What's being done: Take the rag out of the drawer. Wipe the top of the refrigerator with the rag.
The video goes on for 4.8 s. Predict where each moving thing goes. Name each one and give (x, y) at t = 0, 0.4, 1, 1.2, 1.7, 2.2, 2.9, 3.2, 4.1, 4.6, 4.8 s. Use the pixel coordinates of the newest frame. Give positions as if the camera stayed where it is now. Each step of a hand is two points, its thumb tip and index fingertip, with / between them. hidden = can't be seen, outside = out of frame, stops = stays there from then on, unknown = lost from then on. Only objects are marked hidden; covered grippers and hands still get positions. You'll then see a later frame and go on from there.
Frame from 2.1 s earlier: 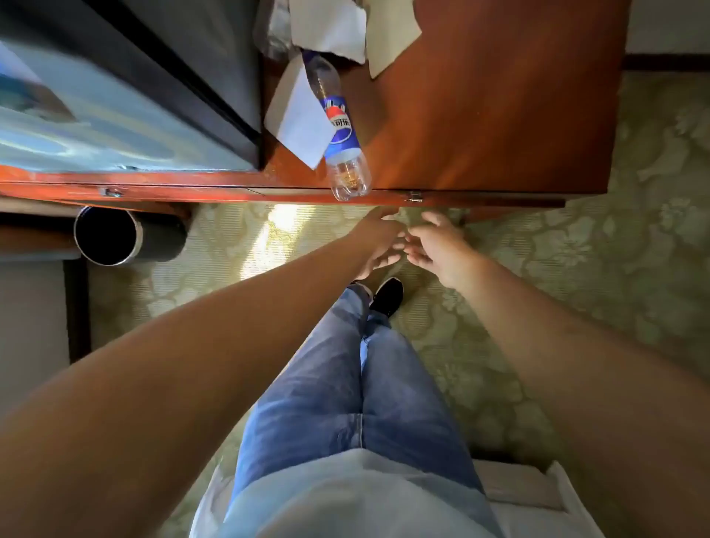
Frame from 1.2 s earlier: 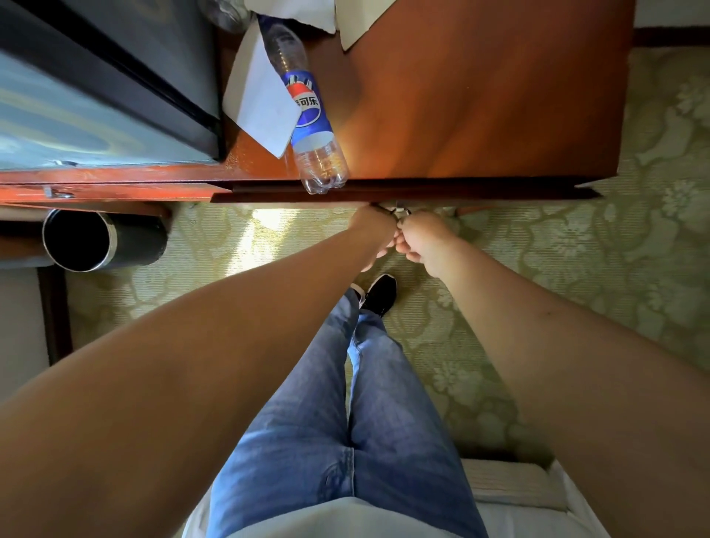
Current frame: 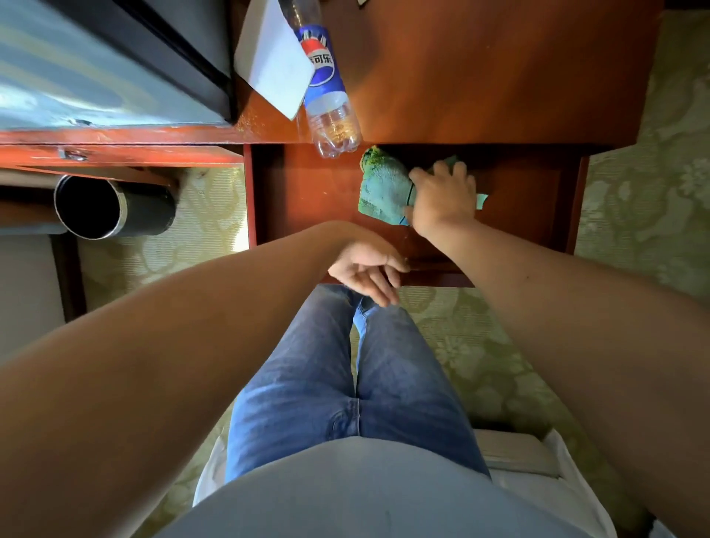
red-brown wooden drawer: (413, 253) (411, 258) (414, 160) (407, 158) (397, 157) stops
green rag: (402, 191) (417, 221) (440, 247) (435, 235) (433, 202) outside hidden hidden hidden hidden hidden
left hand: (406, 268)/(396, 287) (400, 309)/(386, 305) (341, 234)/(349, 200) (343, 214)/(349, 187) (340, 170)/(349, 145) outside unknown
right hand: (415, 209)/(418, 180) (430, 217)/(435, 212) (431, 225)/(443, 165) (427, 211)/(432, 153) (414, 168)/(417, 119) outside unknown

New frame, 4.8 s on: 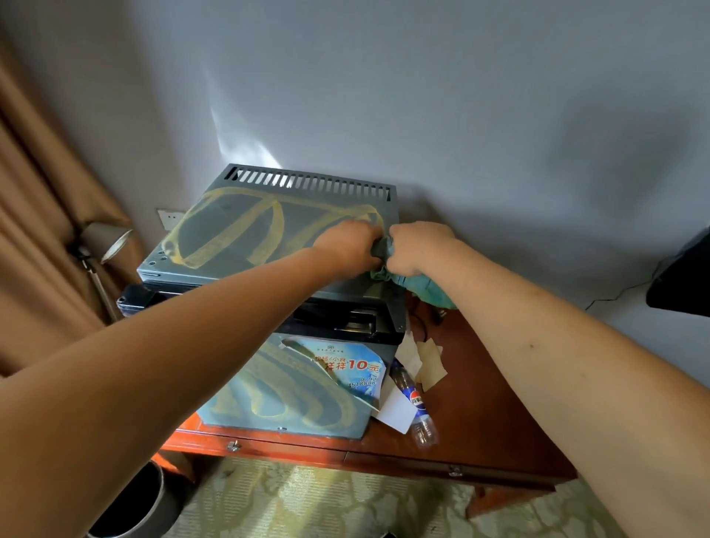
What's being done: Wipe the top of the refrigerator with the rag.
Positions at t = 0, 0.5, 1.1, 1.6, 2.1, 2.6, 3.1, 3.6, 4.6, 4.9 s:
green rag: (408, 281) (413, 290) (417, 292) (416, 251) (425, 252) (425, 274) (420, 278) (401, 236) (406, 267) (407, 266)
left hand: (377, 259)/(371, 249) (377, 261)/(374, 254) (376, 270)/(374, 258) (383, 232)/(381, 217) (383, 234)/(381, 223) (373, 238)/(376, 237) (382, 253)/(373, 241) (370, 218)/(366, 211) (371, 243)/(365, 233) (370, 243)/(364, 233)
right hand: (395, 258)/(398, 247) (391, 271)/(404, 245) (386, 276)/(398, 250) (387, 238)/(399, 212) (379, 240)/(406, 238) (386, 247)/(401, 275) (379, 264)/(396, 241) (377, 222)/(391, 205) (383, 246)/(397, 217) (384, 246)/(396, 220)

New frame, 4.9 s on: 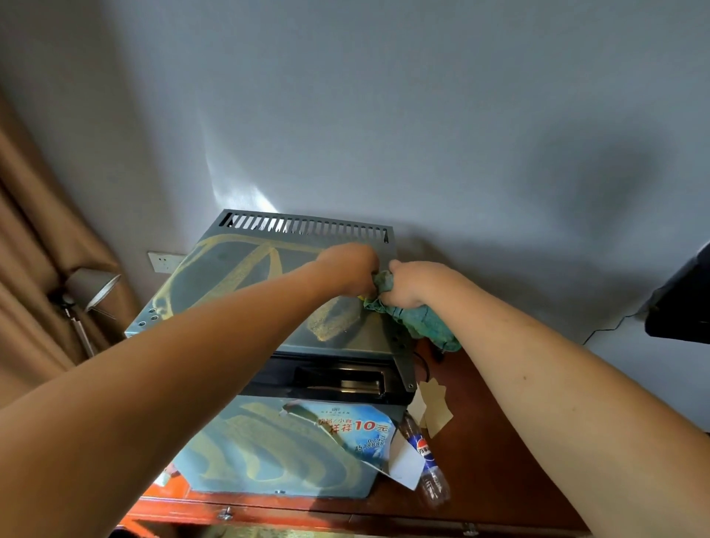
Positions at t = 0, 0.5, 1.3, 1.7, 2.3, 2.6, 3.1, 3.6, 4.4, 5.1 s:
green rag: (410, 314) (398, 268) (402, 299) (416, 354) (413, 339) (408, 320) (402, 357) (390, 339) (381, 355) (354, 322)
left hand: (372, 291)/(365, 281) (366, 248)/(359, 243) (371, 274)/(362, 261) (375, 325)/(366, 304) (371, 309)/(362, 295) (371, 290)/(367, 276) (358, 330)/(347, 313) (348, 316)/(335, 299) (331, 330)/(324, 307) (313, 298)/(305, 279)
right hand: (385, 294)/(397, 266) (378, 250)/(384, 228) (382, 276)/(386, 243) (389, 329)/(402, 298) (382, 314)/(393, 282) (385, 293)/(396, 271) (370, 333)/(383, 297) (357, 316)/(368, 281) (345, 334)/(358, 294) (323, 302)/(337, 266)

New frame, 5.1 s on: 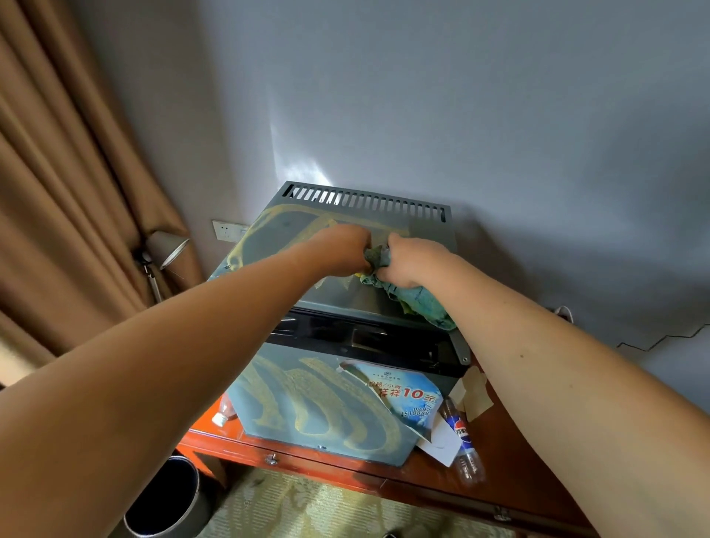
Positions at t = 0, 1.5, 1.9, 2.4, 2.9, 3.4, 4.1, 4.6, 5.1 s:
green rag: (408, 294) (446, 280) (443, 299) (433, 308) (416, 269) (412, 286) (429, 318) (441, 264) (431, 252)
left hand: (370, 267)/(363, 250) (409, 252)/(405, 239) (403, 270)/(400, 252) (394, 277)/(385, 261) (383, 238)/(378, 228) (379, 255)/(373, 239) (390, 288)/(379, 268) (408, 236)/(399, 225) (404, 222)/(399, 211)
right hand: (380, 272)/(395, 239) (422, 258)/(436, 241) (419, 274)/(433, 253) (404, 282)/(420, 249) (405, 248)/(409, 212) (399, 264)/(403, 226) (395, 288)/(415, 262) (418, 239)/(431, 212) (416, 226)/(426, 198)

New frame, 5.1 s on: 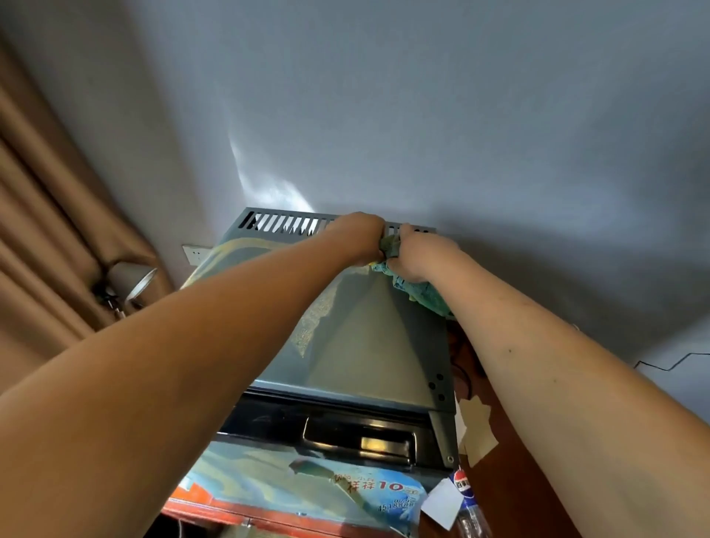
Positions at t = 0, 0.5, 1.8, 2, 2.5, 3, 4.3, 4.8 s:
green rag: (414, 288) (402, 336) (383, 286) (379, 306) (368, 285) (356, 256) (368, 330) (356, 287)
left hand: (380, 255)/(374, 242) (359, 304)/(345, 286) (339, 256)/(331, 250) (336, 276)/(323, 265) (320, 255)/(313, 252) (312, 232)/(303, 227) (315, 304)/(303, 290) (311, 264)/(304, 254)
right hand: (394, 259)/(406, 223) (381, 312)/(377, 258) (357, 263)/(364, 221) (353, 283)/(357, 232) (345, 259)/(346, 216) (333, 237)/(337, 214) (329, 313)/(344, 264) (323, 265)/(339, 219)

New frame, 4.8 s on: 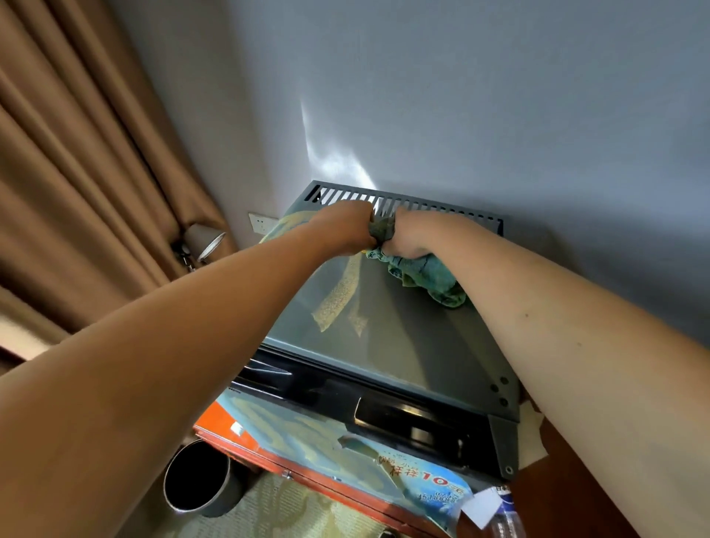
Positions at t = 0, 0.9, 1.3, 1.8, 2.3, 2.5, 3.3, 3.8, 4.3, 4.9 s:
green rag: (417, 272) (391, 384) (395, 334) (386, 296) (362, 365) (353, 372) (403, 275) (400, 272) (384, 320) (386, 253)
left hand: (373, 243)/(366, 232) (339, 339)/(330, 311) (337, 296)/(326, 284) (331, 260)/(324, 254) (307, 318)/(295, 299) (302, 324)/(291, 303) (353, 232)/(352, 229) (361, 231)/(354, 227) (343, 275)/(334, 264) (340, 214)/(336, 215)
right hand: (385, 245)/(406, 198) (353, 346)/(381, 291) (350, 299)/(384, 253) (350, 264)/(375, 217) (319, 329)/(347, 268) (315, 342)/(340, 279) (373, 242)/(398, 197) (381, 241)/(400, 194) (365, 290)/(383, 236) (362, 226)/(379, 187)

